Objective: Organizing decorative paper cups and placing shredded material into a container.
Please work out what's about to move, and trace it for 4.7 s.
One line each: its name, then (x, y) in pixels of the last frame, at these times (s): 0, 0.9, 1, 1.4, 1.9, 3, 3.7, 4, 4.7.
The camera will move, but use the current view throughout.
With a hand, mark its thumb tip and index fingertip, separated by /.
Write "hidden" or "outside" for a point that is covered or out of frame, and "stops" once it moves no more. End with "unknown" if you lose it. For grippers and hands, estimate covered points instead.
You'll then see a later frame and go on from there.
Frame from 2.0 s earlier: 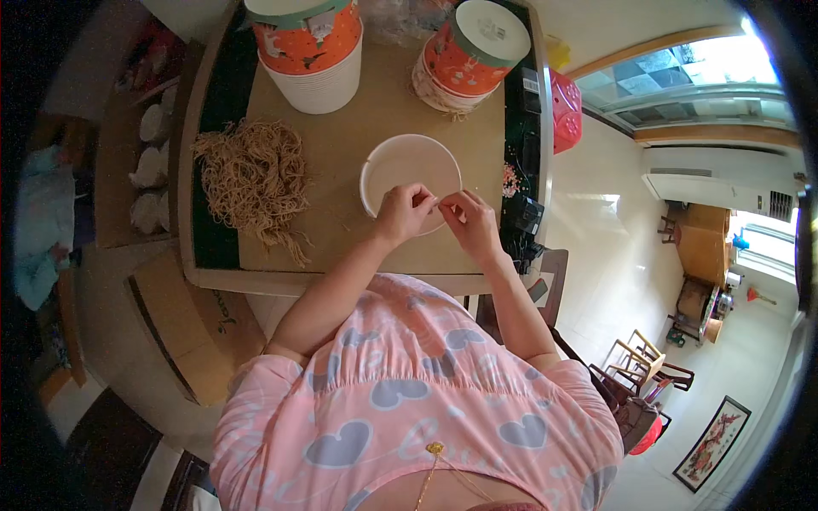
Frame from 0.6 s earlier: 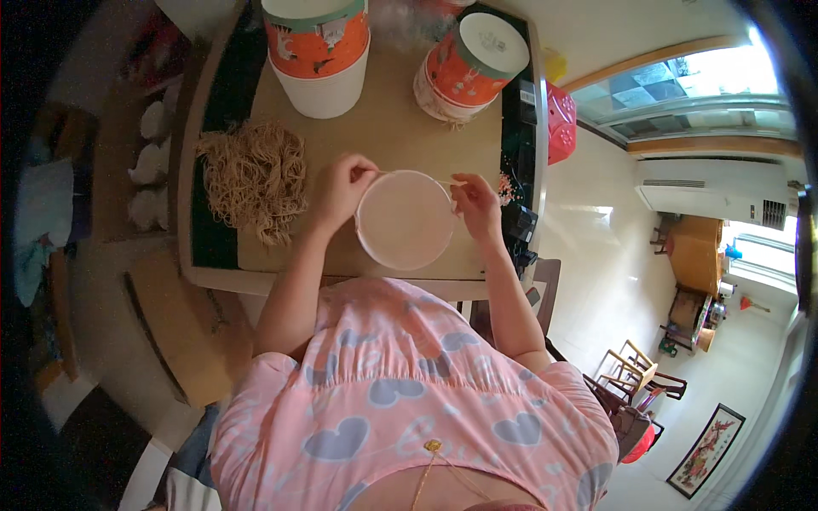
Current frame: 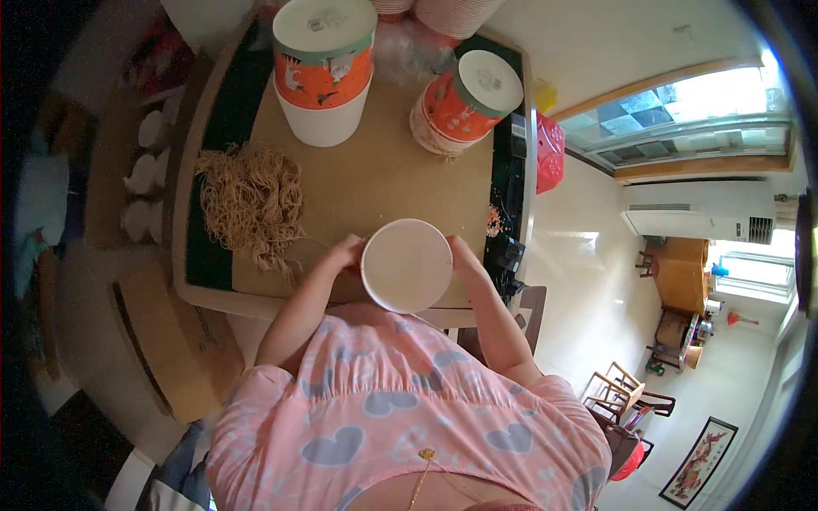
orange patterned paper cup with green base: (406, 264) (475, 96) stops
orange patterned paper cup with green base: (323, 54) (323, 54) (323, 54) (323, 54) (323, 54) (323, 54) (328, 44) outside (426, 193)
left hand: (370, 239)/(367, 252) (410, 143)/(420, 114) (396, 159)/(402, 137) (336, 223)/(339, 216) (332, 234)/(334, 229) (316, 77)/(319, 53) (330, 38)/(318, 24) outside (373, 203)/(362, 204)
right hand: (435, 247)/(431, 251) (547, 104)/(545, 81) (525, 108)/(513, 80) (372, 234)/(370, 208) (454, 216)/(471, 202) (464, 203)/(480, 189) (440, 211)/(440, 198) (431, 155)/(430, 141) (486, 217)/(468, 219)

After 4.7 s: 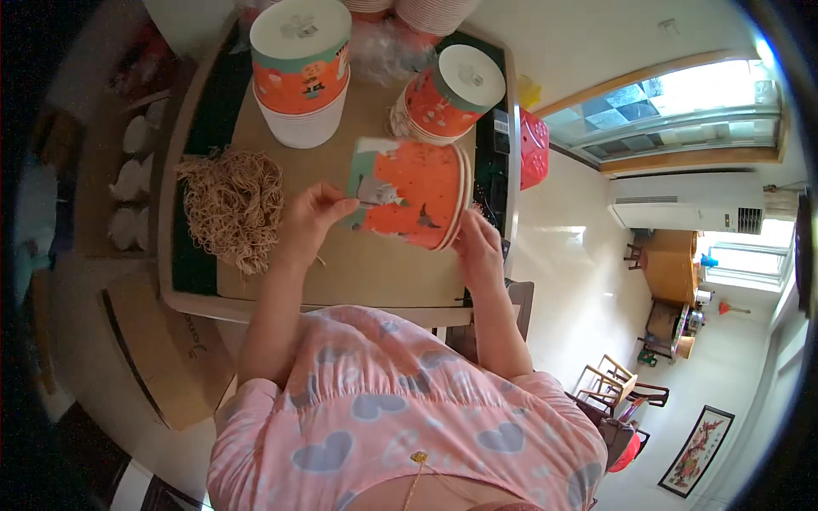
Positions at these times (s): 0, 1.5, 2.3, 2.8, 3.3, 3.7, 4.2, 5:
orange patterned paper cup with green base: (405, 192) (399, 224) (383, 237) (389, 231) (382, 206) stops
orange patterned paper cup with green base: (463, 199) (515, 184) (306, 37) (301, 77) stops
length of tan twine: hidden hidden hidden hidden hidden (384, 263) (396, 257) (426, 234)
left hand: (352, 204)/(340, 205) (341, 231)/(350, 230) (285, 21)/outside (274, 187)/(269, 182) (318, 253)/(317, 248) (382, 272)/(378, 266) (294, 256)/(293, 253) (408, 242)/(406, 233)
right hand: (468, 214)/(450, 217) (592, 217)/(581, 206) (366, 61)/(378, 43) (430, 221)/(432, 208) (443, 200)/(444, 190) (389, 265)/(381, 263) (531, 234)/(523, 234) (448, 234)/(445, 234)

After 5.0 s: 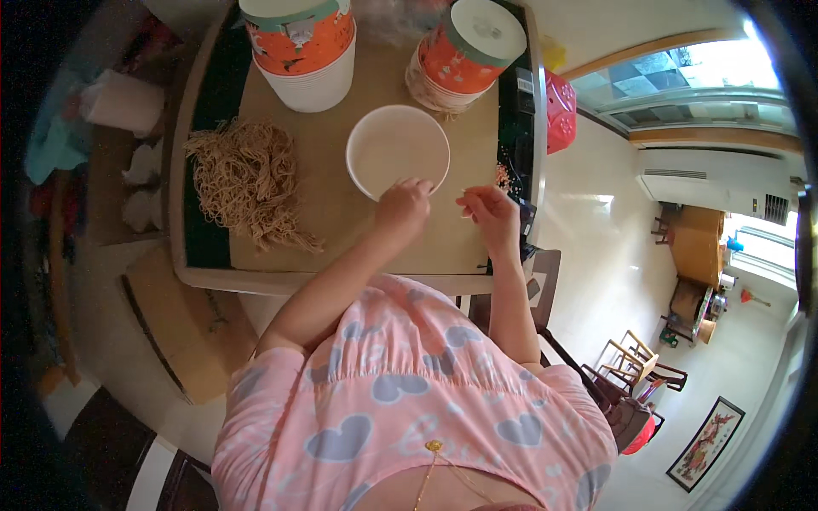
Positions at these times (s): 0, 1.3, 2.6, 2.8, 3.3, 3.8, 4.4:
orange patterned paper cup with green base: (397, 153) (397, 153) (397, 153) (397, 153) (383, 180) (378, 181) (376, 186)
length of tan twine: (446, 197) (427, 210) (434, 205) (409, 202) (413, 198) (411, 207) (420, 208)
left hand: (428, 205)/(425, 196) (424, 211)/(418, 211) (414, 181)/(412, 184) (416, 183)/(420, 185) (404, 184)/(402, 185) (410, 199)/(409, 203) (419, 200)/(422, 209)
right hand: (470, 196)/(466, 196) (432, 215)/(431, 215) (436, 221)/(433, 221) (414, 229)/(402, 214) (423, 212)/(420, 206) (417, 211)/(417, 203) (429, 214)/(431, 209)

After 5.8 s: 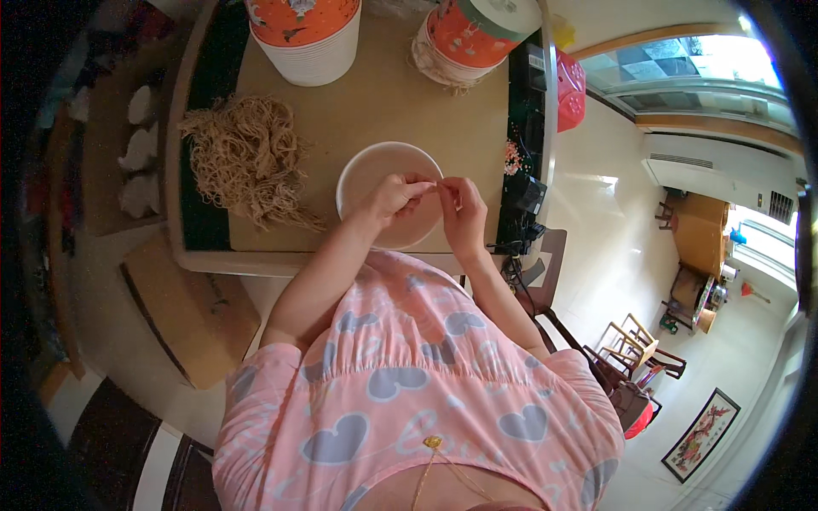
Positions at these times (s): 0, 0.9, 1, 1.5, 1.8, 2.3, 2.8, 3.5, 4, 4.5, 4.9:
length of tan twine: (437, 184) (439, 197) (440, 197) (435, 195) (435, 197) (436, 195) (433, 195) (432, 193) (432, 194) (432, 196) (436, 200)
left hand: (431, 186)/(433, 188) (436, 205)/(435, 202) (436, 206)/(435, 203) (432, 203)/(432, 202) (434, 206)/(432, 205) (430, 201)/(431, 197) (427, 198)/(428, 194) (429, 198)/(423, 193) (430, 200)/(425, 193) (428, 200)/(423, 199) (430, 200)/(431, 203)

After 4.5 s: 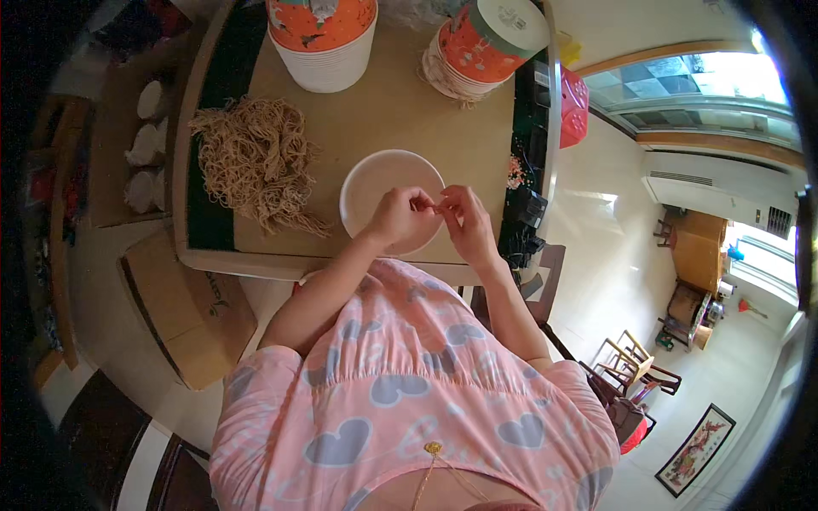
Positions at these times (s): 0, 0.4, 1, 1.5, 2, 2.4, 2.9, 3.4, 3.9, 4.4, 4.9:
orange patterned paper cup with green base: (392, 202) (394, 201) (394, 201) (392, 202) (393, 202) (392, 200) (396, 207) (414, 192) stops
left hand: (432, 210)/(428, 209) (434, 210)/(435, 213) (436, 213)/(436, 212) (432, 213)/(432, 210) (433, 212)/(431, 210) (424, 208)/(426, 208) (429, 205)/(429, 206) (445, 200)/(441, 197) (441, 202)/(437, 201) (437, 201)/(434, 199) (434, 199)/(430, 199)
right hand: (446, 209)/(447, 194) (451, 212)/(454, 206) (445, 217)/(447, 211) (445, 212)/(445, 212) (442, 211)/(444, 204) (436, 213)/(438, 198) (439, 212)/(441, 211) (449, 212)/(456, 209) (458, 211)/(456, 199) stops

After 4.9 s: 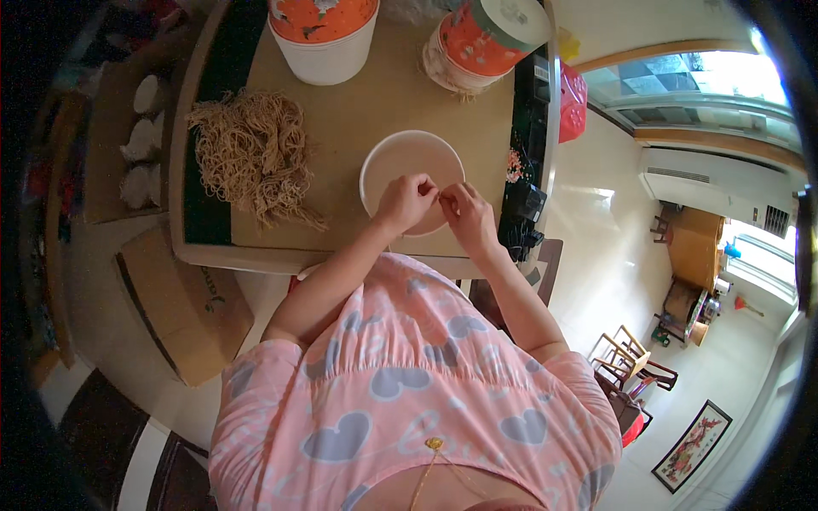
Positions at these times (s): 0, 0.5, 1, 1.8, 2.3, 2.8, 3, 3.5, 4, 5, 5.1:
orange patterned paper cup with green base: (412, 183) (415, 183) (415, 184) (416, 184) (415, 180) (408, 182) (423, 191) (433, 164) (425, 167) (416, 179) (413, 180)
length of tan twine: (438, 193) (437, 194) (437, 194) (445, 191) (455, 201) (452, 197) (418, 150) (408, 189) (413, 223) (428, 230) (398, 223)
left hand: (434, 192)/(430, 192) (433, 189)/(428, 190) (431, 188)/(427, 190) (442, 188)/(438, 185) (453, 216)/(446, 217) (446, 197)/(449, 199) (384, 154)/(389, 166) (397, 162)/(406, 169) (382, 180)/(395, 180) (375, 219)/(371, 225) (381, 214)/(374, 218)
right hand: (446, 201)/(451, 196) (447, 201)/(449, 198) (447, 200)/(449, 200) (450, 198)/(451, 191) (457, 207)/(457, 201) (453, 203)/(461, 176) (461, 156)/(466, 135) (407, 230)/(397, 223) (439, 247)/(433, 249) (497, 219)/(501, 214) (468, 241)/(468, 237)

